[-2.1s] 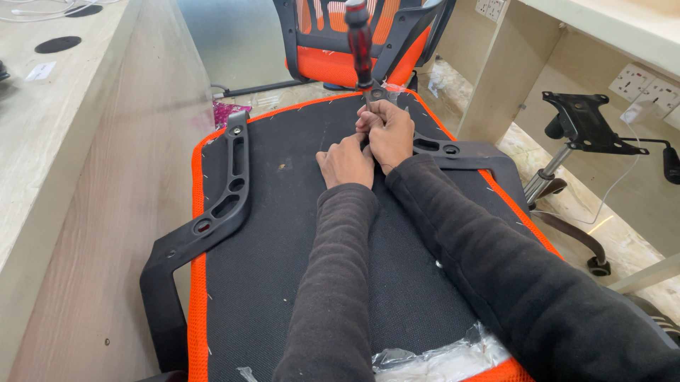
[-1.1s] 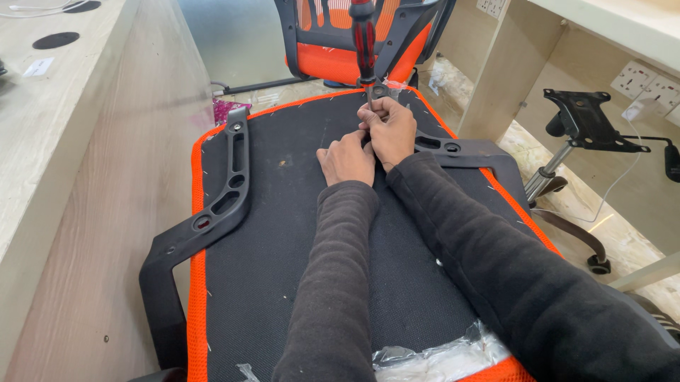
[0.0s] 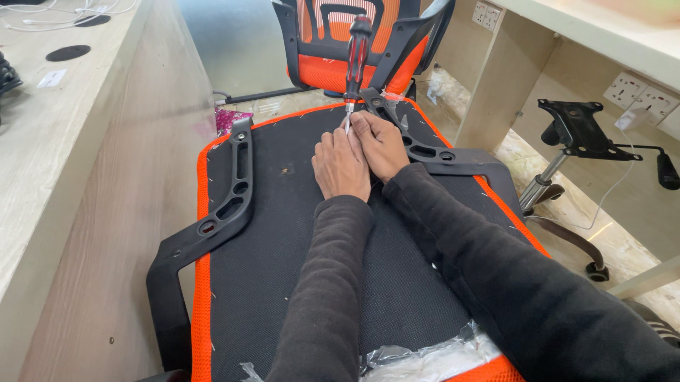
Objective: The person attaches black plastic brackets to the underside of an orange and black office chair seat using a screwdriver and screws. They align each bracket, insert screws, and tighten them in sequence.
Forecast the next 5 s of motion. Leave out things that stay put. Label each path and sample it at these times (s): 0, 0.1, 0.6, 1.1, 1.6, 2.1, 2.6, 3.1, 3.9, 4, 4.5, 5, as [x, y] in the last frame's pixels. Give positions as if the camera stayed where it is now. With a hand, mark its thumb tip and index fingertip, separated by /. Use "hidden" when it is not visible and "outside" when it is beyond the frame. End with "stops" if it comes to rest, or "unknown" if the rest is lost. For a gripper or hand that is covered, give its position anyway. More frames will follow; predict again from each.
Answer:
screwdriver with red and black handle: [354, 81] [345, 91] [340, 134] [350, 138] [354, 143] stops
left hand: [354, 134]/[348, 140] [348, 137]/[345, 147] [344, 165]/[340, 173] [349, 166]/[343, 178] stops
right hand: [354, 116]/[343, 129] [358, 145]/[359, 143] [376, 161]/[364, 154] [370, 150]/[363, 147] [370, 152]/[369, 142] [370, 154]/[371, 146] [372, 153]/[368, 150] [374, 151]/[372, 146] [371, 151]/[372, 146] [373, 154]/[367, 150] [368, 152]/[370, 140] [370, 152]/[369, 147]

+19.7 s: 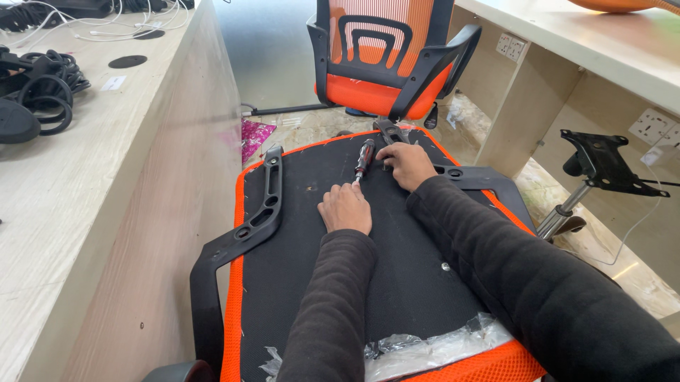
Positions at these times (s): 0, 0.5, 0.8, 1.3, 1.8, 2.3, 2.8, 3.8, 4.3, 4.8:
screwdriver with red and black handle: [362, 162] [364, 161] [365, 162] [364, 162] [363, 163] [364, 160] [364, 161] [365, 162] [353, 149] [360, 152]
left hand: [356, 183]/[353, 192] [357, 184]/[355, 193] [358, 183]/[355, 193] [357, 183]/[353, 192] [356, 184]/[354, 194] [357, 182]/[354, 191] [357, 183]/[353, 191] [358, 184]/[354, 193] [343, 179]/[351, 193] [349, 182]/[350, 190]
right hand: [387, 163]/[380, 157] [385, 158]/[384, 156] [395, 163]/[379, 157] [387, 161]/[382, 156] [389, 164]/[380, 158] [386, 158]/[383, 157] [385, 161]/[378, 155] [392, 148]/[388, 143] [359, 198]/[356, 193] [354, 196]/[348, 189]

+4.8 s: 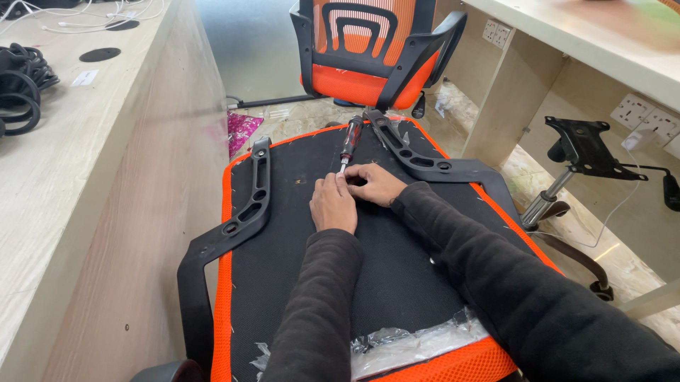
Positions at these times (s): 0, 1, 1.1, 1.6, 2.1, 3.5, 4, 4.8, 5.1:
screwdriver with red and black handle: [350, 144] [332, 136] [332, 136] [335, 139] [333, 148] [347, 153] [331, 149] stops
left hand: [339, 175]/[341, 183] [319, 174]/[332, 181] [319, 175]/[334, 181] [318, 176]/[337, 180] [322, 180]/[335, 185] stops
right hand: [345, 189]/[338, 182] [333, 187]/[329, 175] [336, 186]/[335, 178] [381, 161]/[379, 152] [376, 158]/[375, 150] [373, 157]/[373, 150] [380, 147]/[380, 142] [374, 157]/[375, 150] [370, 159]/[380, 152]

